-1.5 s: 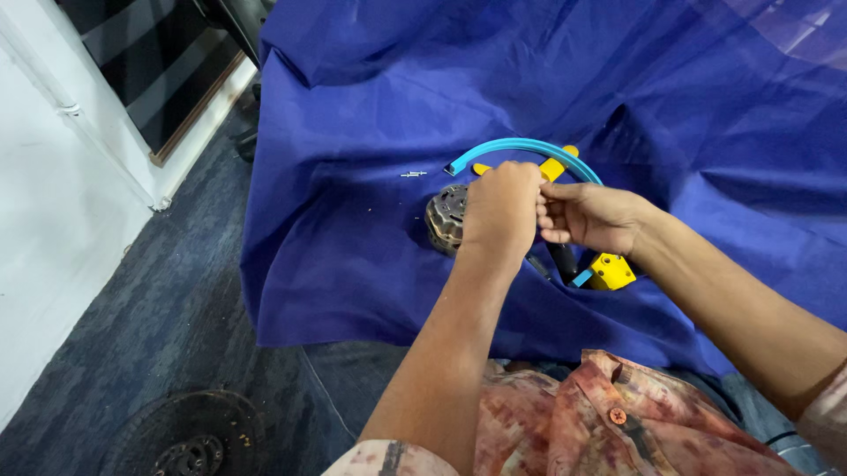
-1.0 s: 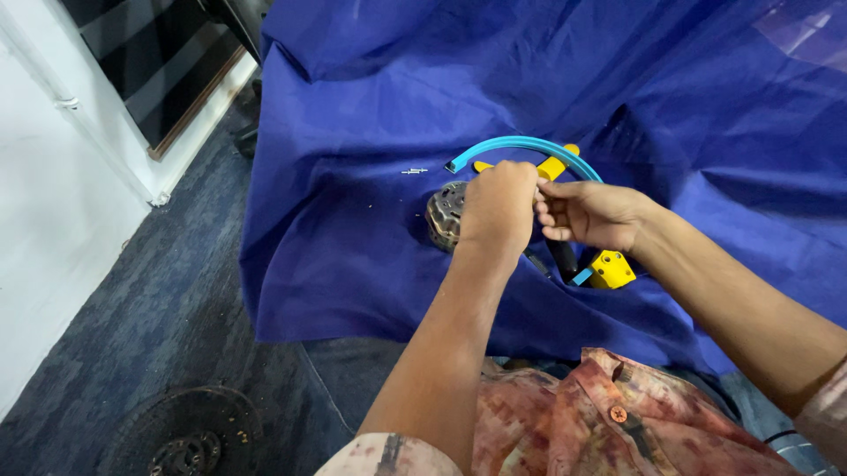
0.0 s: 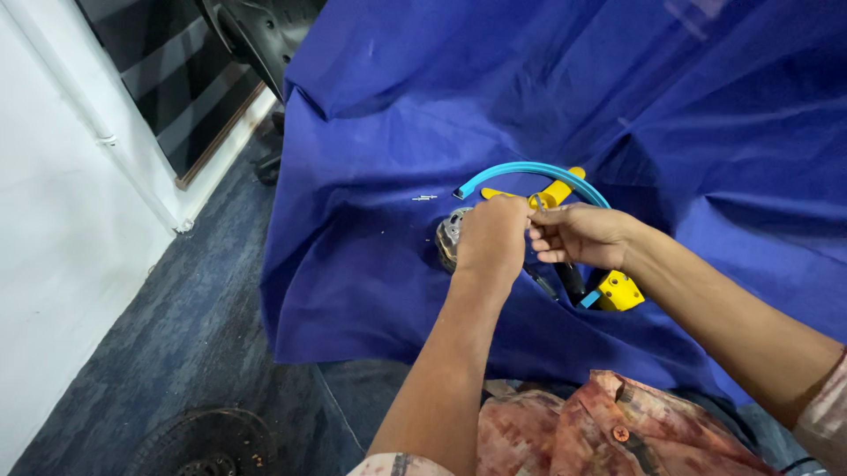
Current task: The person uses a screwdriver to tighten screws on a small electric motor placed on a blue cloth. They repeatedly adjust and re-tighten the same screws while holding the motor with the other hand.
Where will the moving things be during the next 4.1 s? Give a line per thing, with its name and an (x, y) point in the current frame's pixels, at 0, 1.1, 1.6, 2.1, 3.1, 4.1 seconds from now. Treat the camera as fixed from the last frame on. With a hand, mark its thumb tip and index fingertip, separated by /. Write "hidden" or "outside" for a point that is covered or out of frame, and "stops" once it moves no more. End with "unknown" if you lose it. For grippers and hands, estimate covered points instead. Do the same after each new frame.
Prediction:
left hand: (521, 218)/(521, 221) (507, 223)/(497, 230) (507, 222)/(496, 227) (515, 220)/(503, 225) stops
right hand: (532, 210)/(528, 221) (532, 212)/(518, 211) (528, 221)/(517, 219) (529, 213)/(526, 206) (529, 216)/(520, 232) (527, 216)/(519, 236)

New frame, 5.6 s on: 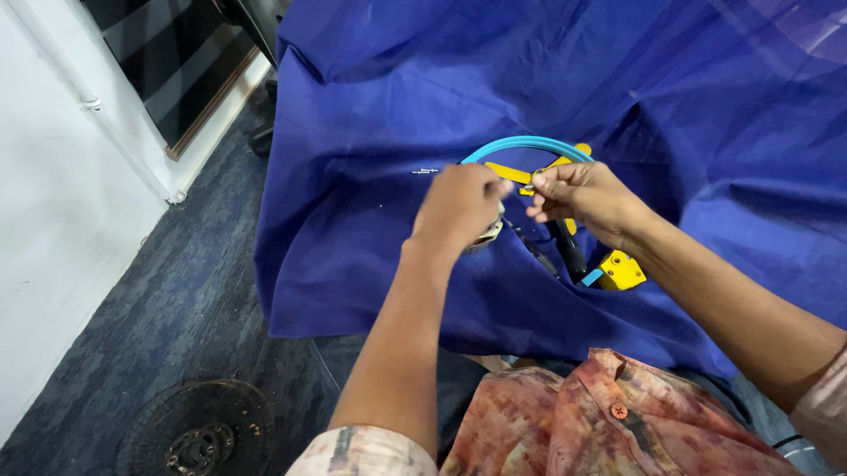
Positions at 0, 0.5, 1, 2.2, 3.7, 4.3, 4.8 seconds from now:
small metal electric motor: (484, 233) (484, 233) (484, 233) (463, 216) (466, 209) (468, 202) (479, 198)
thin silver bolt: (525, 185) (515, 176) hidden hidden hidden (484, 206) (489, 201)
left hand: (509, 185)/(497, 192) (414, 205)/(411, 206) (397, 205)/(399, 211) (462, 226)/(452, 208) (465, 222)/(457, 206) (466, 202)/(469, 204) (473, 185)/(469, 198)
right hand: (540, 178)/(534, 194) (530, 180)/(519, 181) (524, 168)/(518, 186) (508, 207)/(503, 198) (480, 222)/(481, 215) (496, 206)/(491, 195) (507, 197)/(499, 189)

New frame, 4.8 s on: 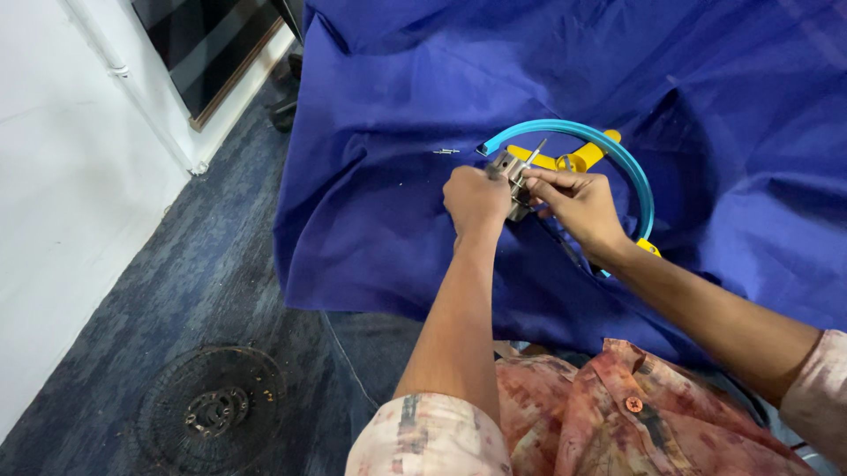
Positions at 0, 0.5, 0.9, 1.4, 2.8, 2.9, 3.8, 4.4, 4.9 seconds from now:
left hand: (498, 168)/(491, 182) (509, 177)/(502, 180) (509, 194)/(513, 183) (527, 190)/(503, 178) (527, 199)/(507, 197) (529, 202)/(509, 196) (532, 204)/(518, 195) (506, 220)/(508, 208) (496, 196)/(506, 168)
right hand: (533, 183)/(524, 174) (531, 185)/(525, 173) (534, 182)/(529, 174) (531, 188)/(528, 171) (533, 189)/(528, 175) (534, 189)/(528, 176) (537, 194)/(532, 183) (523, 207)/(518, 191) (521, 191)/(514, 178)

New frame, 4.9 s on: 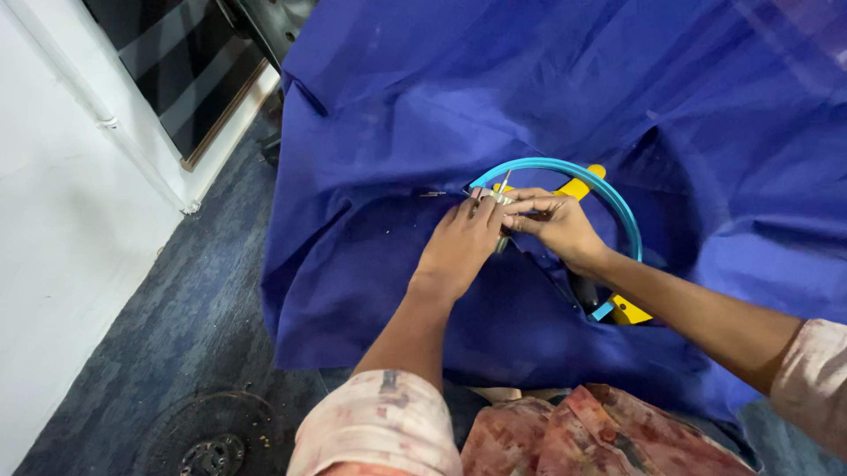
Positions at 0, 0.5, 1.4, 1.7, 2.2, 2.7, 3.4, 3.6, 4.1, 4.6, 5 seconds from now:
small metal electric motor: (498, 218) (495, 215) (499, 223) (499, 226) (500, 226) (497, 219) (495, 221) (498, 215) (498, 207) (532, 186) (527, 193)
left hand: (484, 229)/(492, 202) (480, 230)/(485, 208) (495, 237)/(506, 227) (492, 239)/(498, 234) (496, 248)/(498, 241) (493, 261)/(495, 248) (480, 224)/(496, 205) (494, 213)/(493, 196) (503, 207)/(494, 168) (538, 138)/(514, 156) (535, 197)/(509, 180)
right hand: (508, 223)/(502, 211) (508, 221)/(502, 212) (515, 222)/(506, 212) (513, 226)/(504, 213) (513, 233)/(505, 221) (511, 246)/(507, 232) (504, 239)/(500, 218) (498, 251)/(502, 200) (490, 238)/(500, 181) (545, 169)/(524, 166) (555, 167)/(525, 173)

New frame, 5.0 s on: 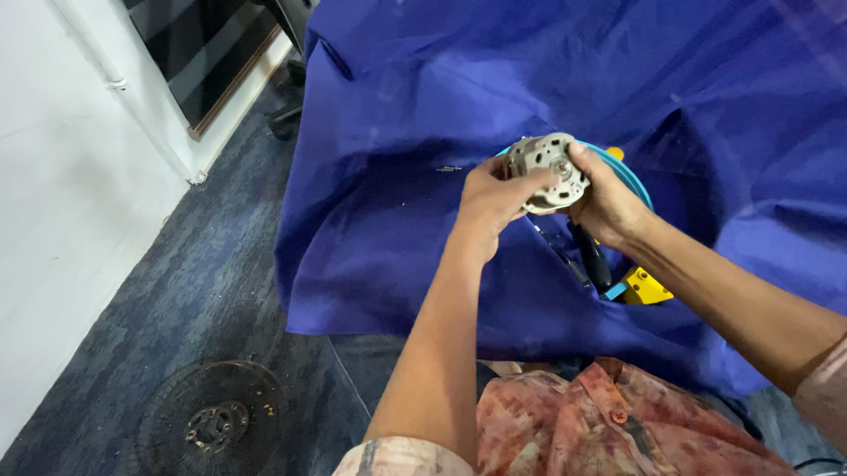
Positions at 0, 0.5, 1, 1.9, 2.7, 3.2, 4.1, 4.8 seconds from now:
small metal electric motor: (547, 173) (519, 222) (508, 233) (510, 248) (520, 246) (515, 240) (509, 199) (481, 194)
thin silver bolt: hidden hidden (500, 173) (503, 173) (536, 192) (523, 216) hidden hidden
left hand: (556, 178)/(527, 159) (521, 250)/(510, 183) (511, 262)/(504, 207) (498, 262)/(505, 219) (507, 256)/(517, 217) (501, 261)/(507, 216) (517, 230)/(506, 166) (479, 221)/(480, 167)
right hand: (577, 147)/(545, 153) (533, 229)/(516, 195) (522, 267)/(502, 209) (506, 174)/(510, 169) (546, 195)/(539, 186) (535, 212)/(527, 204) (522, 215)/(506, 174) (490, 222)/(485, 168)

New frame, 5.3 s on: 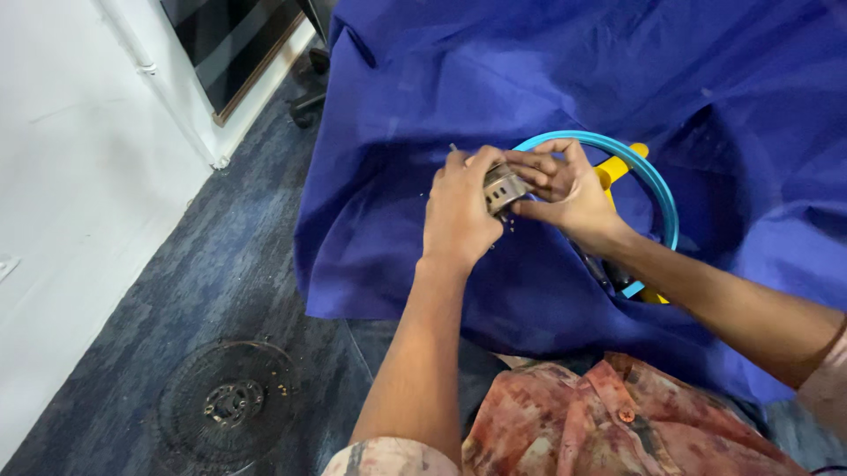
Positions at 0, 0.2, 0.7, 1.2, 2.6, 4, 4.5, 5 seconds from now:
small metal electric motor: (500, 188) (472, 185) (483, 197) (526, 212) (532, 225) stops
left hand: (491, 212)/(498, 159) (472, 209)/(462, 160) (490, 210)/(467, 169) (530, 230)/(513, 188) (528, 246)/(530, 199) stops
right hand: (522, 210)/(537, 158) (510, 224)/(510, 219) (535, 211)/(528, 207) (552, 210)/(546, 200) (558, 220)/(553, 213) (573, 209)/(573, 212) (562, 217)/(559, 178) (564, 220)/(544, 193)

